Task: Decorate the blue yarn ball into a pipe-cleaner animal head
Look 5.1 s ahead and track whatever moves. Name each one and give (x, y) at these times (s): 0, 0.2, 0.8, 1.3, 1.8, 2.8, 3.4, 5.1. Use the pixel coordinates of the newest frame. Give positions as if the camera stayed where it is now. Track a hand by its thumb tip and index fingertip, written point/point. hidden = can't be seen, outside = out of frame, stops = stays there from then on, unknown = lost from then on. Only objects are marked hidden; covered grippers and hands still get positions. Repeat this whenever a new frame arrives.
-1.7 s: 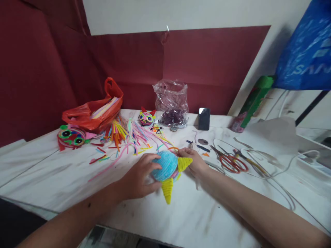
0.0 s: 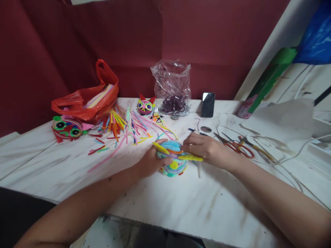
blue yarn animal head with yellow ears: (172, 158) (172, 158) (172, 160) (167, 165) (166, 156) (162, 156) (162, 156) (164, 152)
short orange pipe cleaner: (176, 152) (176, 151) (182, 136) (179, 136) (176, 133) (151, 140) (162, 122) (167, 141)
left hand: (173, 160)/(168, 141) (173, 159)/(168, 141) (173, 164)/(168, 143) (164, 180)/(164, 139) (171, 172)/(164, 136) (150, 142)/(152, 143) (146, 139)/(148, 141) (164, 157)/(161, 138)
right hand: (187, 152)/(178, 152) (187, 151)/(179, 151) (188, 137)/(190, 142) (184, 140)/(185, 147) (180, 135)/(182, 139) (157, 140)/(158, 143) (168, 125)/(170, 130) (172, 138)/(170, 141)

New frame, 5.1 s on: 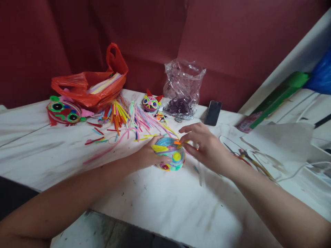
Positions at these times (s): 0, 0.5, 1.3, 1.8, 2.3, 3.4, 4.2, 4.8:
short orange pipe cleaner: (178, 143) (175, 151) (174, 150) (176, 150) (176, 145) (174, 143) (180, 145) (182, 144)
left hand: (169, 159)/(167, 139) (169, 161)/(171, 141) (173, 153)/(169, 139) (173, 151)/(169, 139) (175, 157)/(169, 140) (175, 158)/(173, 142) stops
right hand: (184, 141)/(181, 144) (181, 151)/(174, 149) (179, 155)/(171, 150) (182, 154)/(175, 150) (183, 150)/(176, 146) (200, 139)/(196, 139) (194, 144)/(188, 144) (193, 143)/(188, 142)

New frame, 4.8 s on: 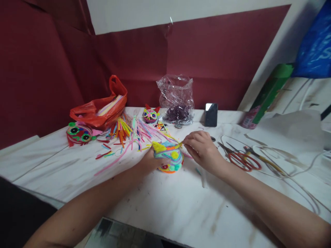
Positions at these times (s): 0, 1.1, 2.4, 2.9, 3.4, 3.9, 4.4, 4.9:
blue yarn animal head with yellow ears: (169, 157) (162, 149) (160, 147) (159, 146) (163, 148) stops
short orange pipe cleaner: (173, 147) (191, 137) (179, 161) stops
white hot glue gun: (199, 159) (199, 159) (216, 141) (197, 167) (195, 164) stops
left hand: (172, 161)/(171, 148) (166, 151)/(158, 139) (163, 149)/(156, 137) (166, 157)/(153, 137) (169, 160)/(155, 137) stops
right hand: (185, 145)/(181, 145) (192, 139)/(190, 142) (218, 148)/(215, 144) (199, 176)/(190, 175) (197, 174)/(190, 176) (196, 172)/(190, 175) (196, 173)/(191, 177) (196, 173)/(191, 177)

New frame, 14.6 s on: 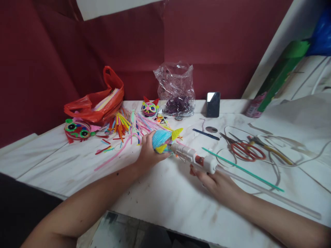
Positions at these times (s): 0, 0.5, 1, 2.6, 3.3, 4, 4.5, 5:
short orange pipe cleaner: (177, 154) (177, 154) (177, 154) (168, 149) (157, 140) hidden hidden (158, 142)
white hot glue gun: (195, 158) (196, 157) (196, 156) (200, 145) stops
right hand: (195, 166)/(192, 173) (195, 165)/(192, 172) (194, 165)/(192, 172) (176, 147)/(174, 150) (163, 140)/(165, 142) (172, 144)/(165, 143) (164, 146)/(158, 146) (170, 141)/(166, 143)

